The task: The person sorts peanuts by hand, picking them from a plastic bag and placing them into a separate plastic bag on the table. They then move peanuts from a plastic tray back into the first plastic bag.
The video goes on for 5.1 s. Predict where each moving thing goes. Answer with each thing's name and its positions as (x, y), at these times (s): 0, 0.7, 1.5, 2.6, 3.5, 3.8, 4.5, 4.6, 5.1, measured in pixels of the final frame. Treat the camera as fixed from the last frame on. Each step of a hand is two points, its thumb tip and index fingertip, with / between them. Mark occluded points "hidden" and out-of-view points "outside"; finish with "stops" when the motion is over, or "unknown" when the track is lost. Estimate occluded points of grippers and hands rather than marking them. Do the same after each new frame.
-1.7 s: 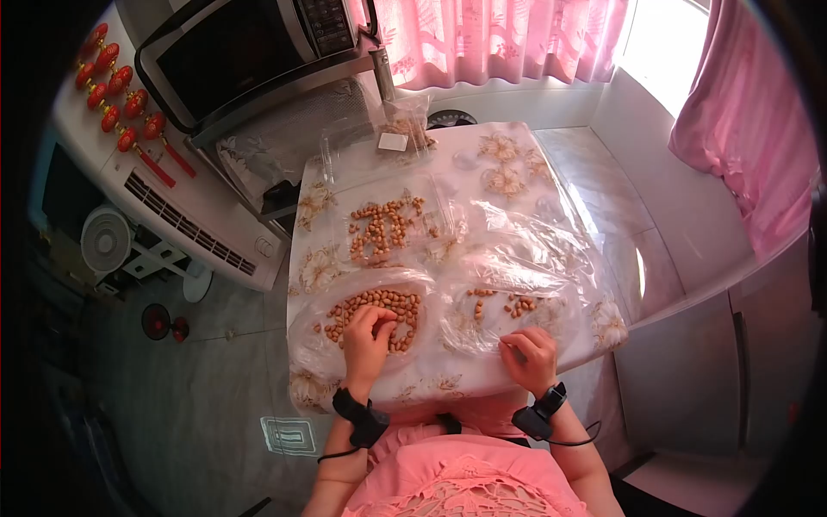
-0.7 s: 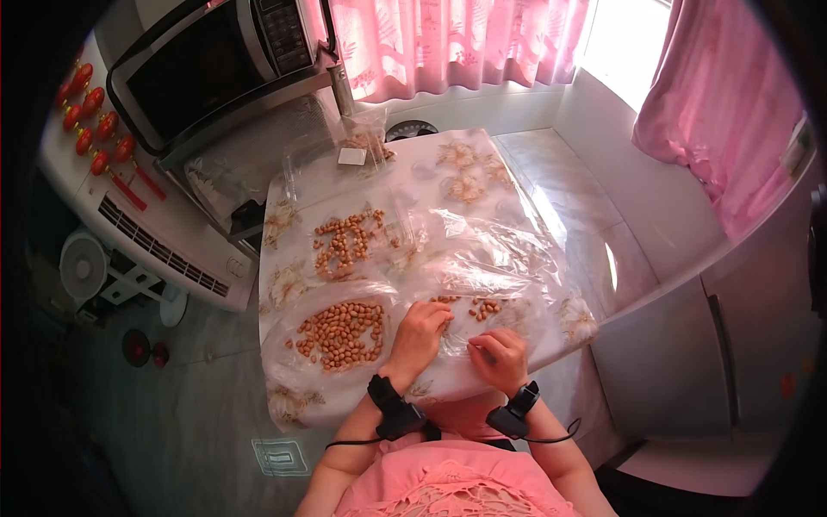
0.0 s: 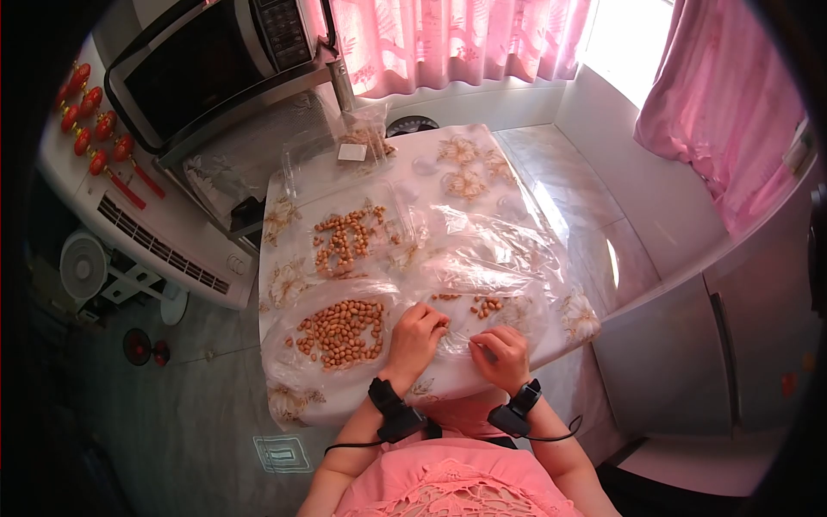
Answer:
small brown peanut: (447, 326) (469, 340) (469, 341) (470, 339) (469, 338) (470, 339) (470, 338) (465, 336) (323, 251)
left hand: (442, 328)/(444, 321) (466, 340)/(468, 336) (466, 342)/(466, 336) (466, 339)/(463, 337) (466, 338)/(464, 338) (467, 339)/(465, 336) (465, 340)/(464, 334) (459, 335)/(460, 329) (318, 253)/(315, 250)

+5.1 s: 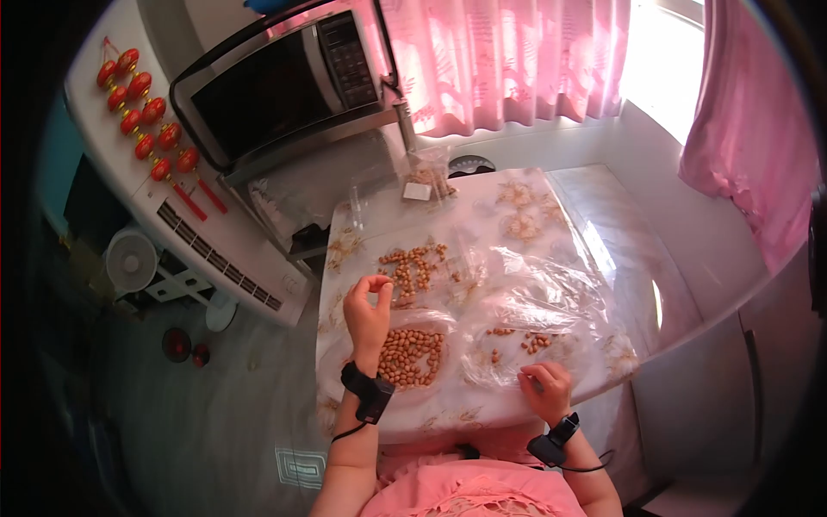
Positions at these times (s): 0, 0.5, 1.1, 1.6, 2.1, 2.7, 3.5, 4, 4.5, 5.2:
small brown peanut: hidden hidden (506, 358) (516, 369) (517, 368) (412, 290) hidden hidden hidden hidden
left hand: (386, 284)/(383, 281) (498, 362)/(502, 354) (504, 358)/(502, 353) (516, 369)/(510, 368) (516, 372)/(512, 368) (414, 296)/(414, 289) (392, 286)/(385, 270) (503, 351)/(512, 339) (518, 357)/(525, 344) (519, 361)/(514, 353)
right hand: (523, 375)/(526, 373) (533, 366)/(534, 359) (529, 368)/(531, 361) (517, 377)/(520, 367) (522, 374)/(522, 365) (531, 367)/(531, 355) (533, 366)/(534, 354) (530, 363)/(535, 340) (534, 365)/(533, 349) (531, 365)/(531, 355)

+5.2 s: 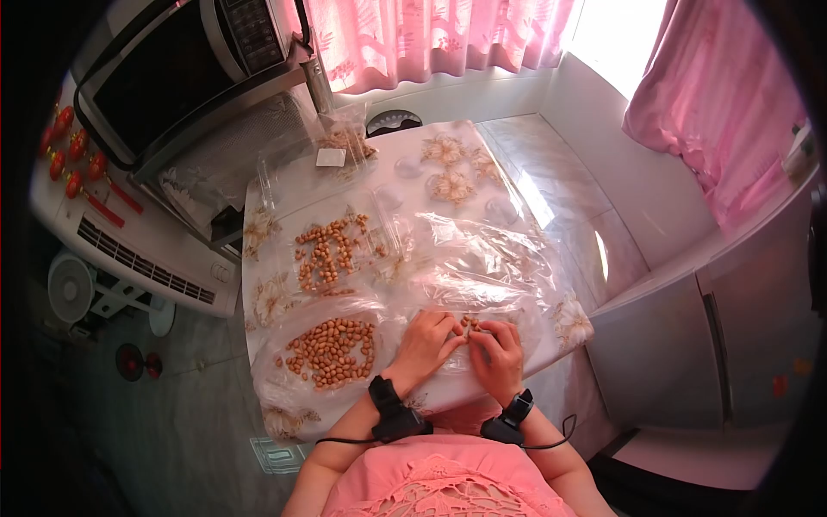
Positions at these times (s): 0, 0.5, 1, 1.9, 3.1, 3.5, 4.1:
small brown peanut: (464, 336) (345, 281) (300, 267) hidden hidden hidden hidden
left hand: (461, 341)/(455, 333) (342, 281)/(336, 279) (297, 271)/(294, 268) (460, 340)/(470, 324) (443, 338)/(457, 329) (432, 337)/(445, 328) (456, 339)/(458, 331)
right hand: (476, 344)/(474, 334) (476, 344)/(475, 336) (477, 343)/(475, 336) (477, 342)/(482, 320) (476, 344)/(476, 329) unknown

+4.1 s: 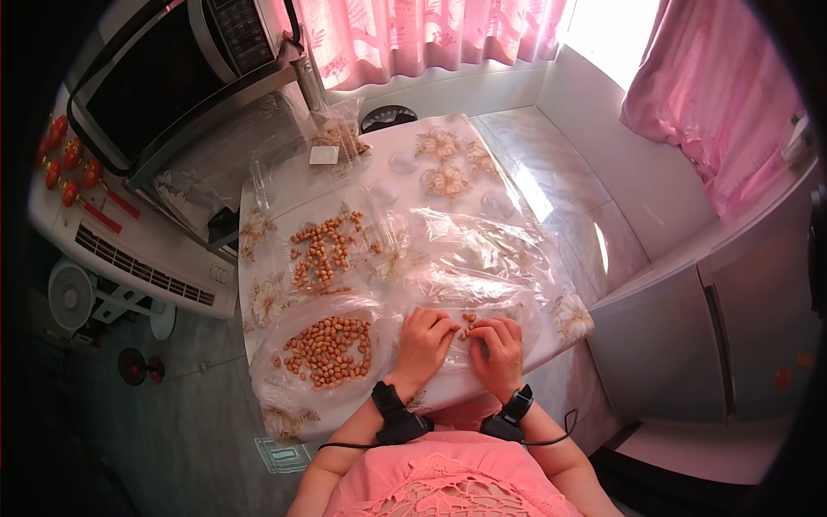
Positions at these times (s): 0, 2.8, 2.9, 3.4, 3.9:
small brown peanut: (457, 331) (460, 334) (460, 332) (455, 328) (432, 330)
left hand: (454, 336)/(455, 328) (457, 338)/(455, 328) (457, 336)/(453, 327) (452, 328)/(448, 325) (431, 329)/(423, 325)

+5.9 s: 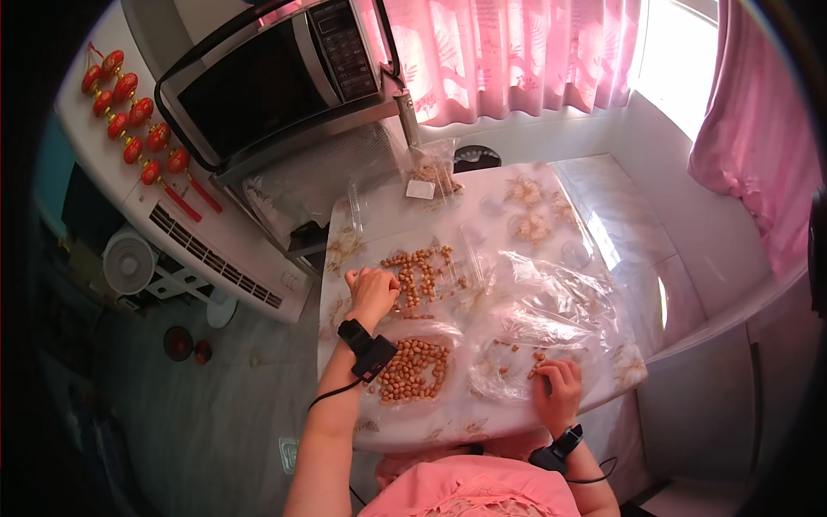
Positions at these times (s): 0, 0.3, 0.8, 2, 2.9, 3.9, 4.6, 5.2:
left hand: (394, 291)/(394, 291) (394, 290)/(392, 291) (398, 380)/(396, 375) (406, 287)/(401, 299) (380, 264)/(386, 269) (381, 320)/(386, 324) (407, 363)/(406, 353) (417, 361)/(411, 357)

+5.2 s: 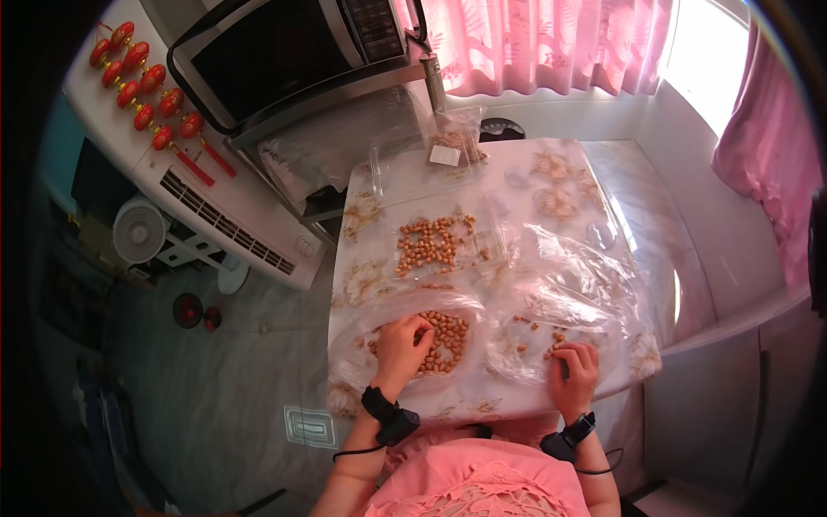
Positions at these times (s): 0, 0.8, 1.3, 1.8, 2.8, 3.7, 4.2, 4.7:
small brown peanut: (432, 330) (442, 337) (447, 343) (447, 348) (443, 341) (529, 345) hidden hidden
left hand: (432, 334)/(427, 329) (436, 343)/(433, 337) (439, 350)/(435, 342) (442, 351)/(439, 344) (436, 345)/(436, 337) (523, 351)/(527, 343) (521, 348)/(520, 341) (418, 329)/(424, 339)

